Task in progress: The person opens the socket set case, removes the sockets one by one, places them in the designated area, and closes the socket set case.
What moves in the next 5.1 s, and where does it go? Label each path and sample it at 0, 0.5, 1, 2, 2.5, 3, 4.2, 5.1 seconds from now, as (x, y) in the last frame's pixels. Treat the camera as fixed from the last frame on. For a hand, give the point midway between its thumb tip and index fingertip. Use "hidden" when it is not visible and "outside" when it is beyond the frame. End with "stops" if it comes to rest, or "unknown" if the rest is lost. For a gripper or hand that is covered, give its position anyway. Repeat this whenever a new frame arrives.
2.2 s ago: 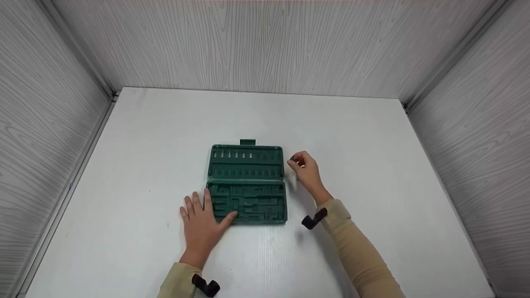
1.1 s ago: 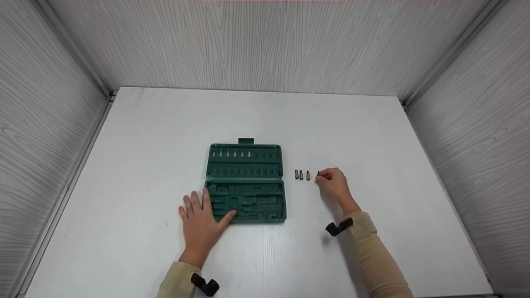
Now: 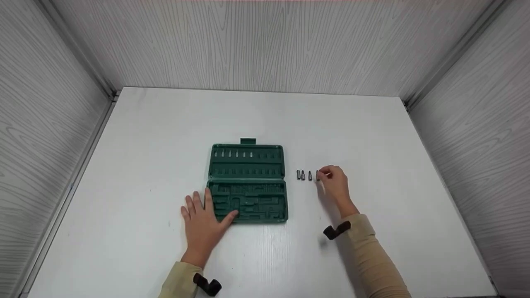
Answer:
small metal bit socket: (251, 154) (251, 154) (251, 154) (251, 154) (251, 154) (250, 153) (251, 151) (259, 145)
right hand: (315, 169) (297, 162) (275, 158) (248, 147) (247, 148) (248, 148) (247, 146) (256, 143)

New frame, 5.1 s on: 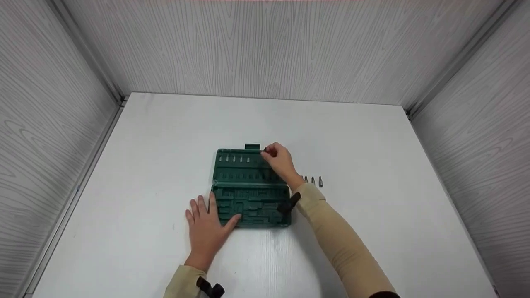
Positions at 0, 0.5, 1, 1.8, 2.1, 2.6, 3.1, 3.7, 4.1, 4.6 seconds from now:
small metal bit socket: (263, 151) (280, 159) (299, 172) (330, 181) stops
right hand: (260, 148) (275, 157) (295, 171) (327, 178) (327, 180) (324, 177) (328, 172) (303, 165) (282, 161) (262, 157)

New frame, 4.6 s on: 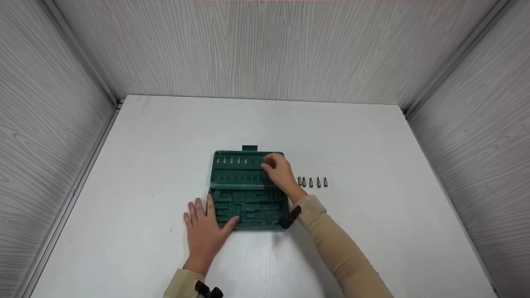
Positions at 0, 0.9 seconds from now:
right hand: (260, 158) (243, 155)

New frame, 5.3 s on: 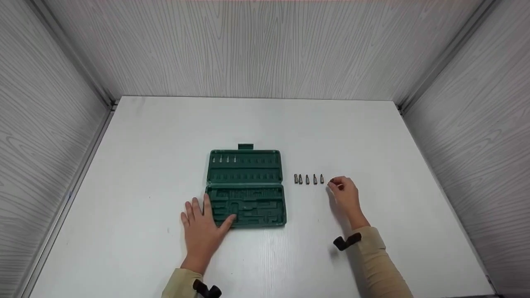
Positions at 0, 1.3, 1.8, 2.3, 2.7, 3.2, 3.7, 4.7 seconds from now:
right hand: (326, 179) (330, 173) (308, 173) (283, 172) (269, 169) (247, 161) (236, 154) (230, 155)

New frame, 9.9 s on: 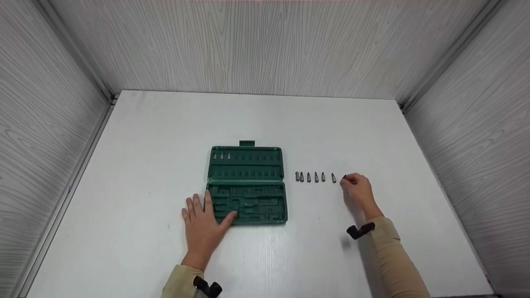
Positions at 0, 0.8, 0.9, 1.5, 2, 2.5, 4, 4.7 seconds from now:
right hand: (340, 176) (340, 174) (340, 173) (342, 172) (326, 167) (290, 164) (227, 149) (225, 150)

